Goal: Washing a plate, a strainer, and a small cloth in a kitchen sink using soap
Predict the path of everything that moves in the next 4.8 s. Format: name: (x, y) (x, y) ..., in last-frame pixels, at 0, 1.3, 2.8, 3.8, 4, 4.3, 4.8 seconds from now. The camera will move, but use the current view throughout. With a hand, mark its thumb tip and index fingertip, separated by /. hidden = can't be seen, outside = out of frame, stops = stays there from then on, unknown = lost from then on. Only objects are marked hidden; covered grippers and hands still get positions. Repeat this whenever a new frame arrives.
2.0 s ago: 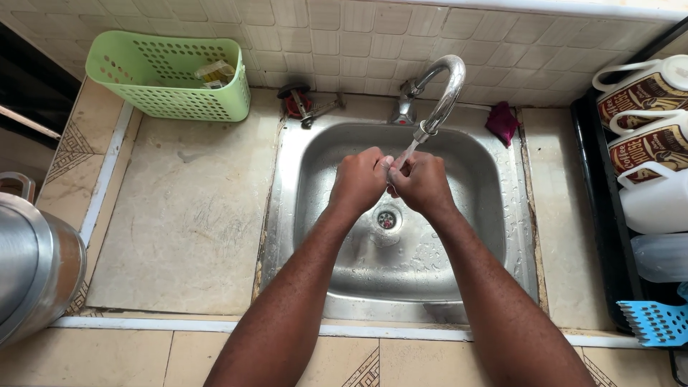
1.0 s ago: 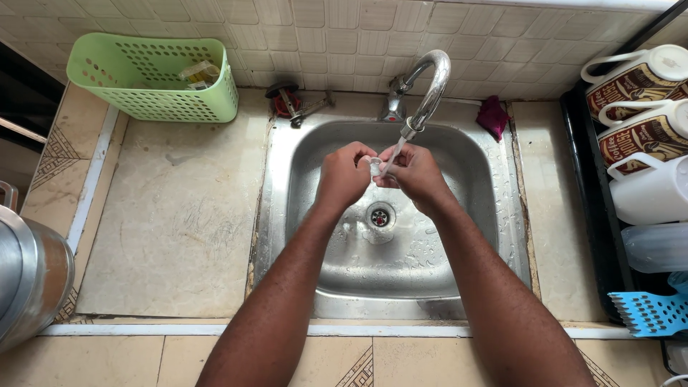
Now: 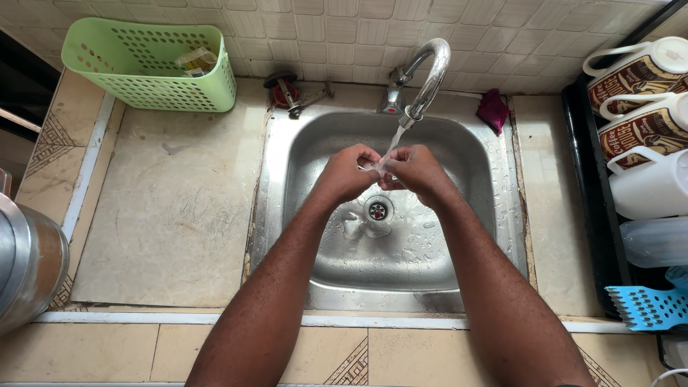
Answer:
small clear plastic cap: (376, 169) (376, 170) (415, 131) outside hidden hidden hidden
left hand: (379, 174)/(378, 163) (369, 156)/(375, 159) (362, 153)/(366, 150) (367, 158)/(368, 156) (367, 158)/(369, 155) (368, 156)/(369, 153) (367, 150)/(373, 148)
right hand: (385, 168)/(383, 170) (377, 148)/(377, 162) (411, 132)/(414, 127) outside/(661, 288) (578, 286)/(554, 274) (520, 260)/(508, 259) (443, 169)/(466, 136)

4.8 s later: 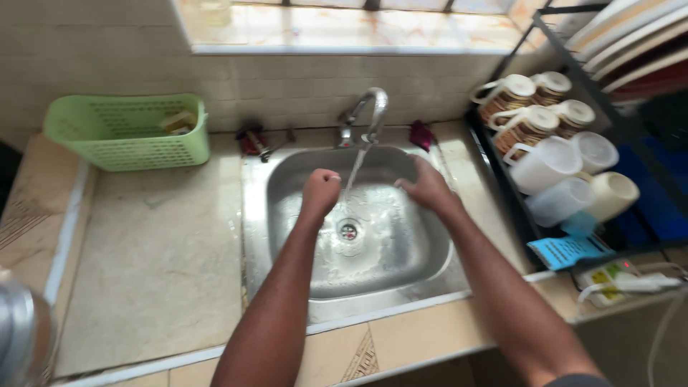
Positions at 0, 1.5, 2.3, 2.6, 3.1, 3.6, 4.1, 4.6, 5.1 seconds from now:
metal valve fitting with red wheel: (254, 142) (254, 142) (254, 142) (255, 141) (265, 142) (254, 46) outside outside outside
left hand: (335, 178)/(339, 177) (264, 158)/(257, 157) (241, 159)/(240, 161) (238, 160)/(238, 163) (236, 161)/(236, 162) (236, 162)/(238, 164) (241, 164)/(250, 165) (244, 163)/(253, 163) (249, 162)/(256, 161)
right hand: (397, 183)/(408, 156) (333, 138)/(351, 141) (262, 145)/(280, 122) (262, 148)/(272, 136) (280, 143)/(283, 141) (271, 61)/(280, 67) (288, 2)/outside (270, 4)/(266, 3) (261, 6)/(255, 2)

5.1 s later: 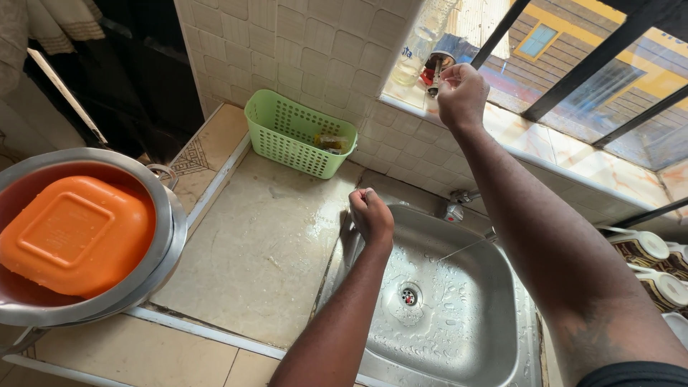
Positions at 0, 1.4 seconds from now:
metal valve fitting with red wheel: (435, 73) (498, 61)
left hand: (367, 194)/(371, 195) (412, 170)/(419, 176)

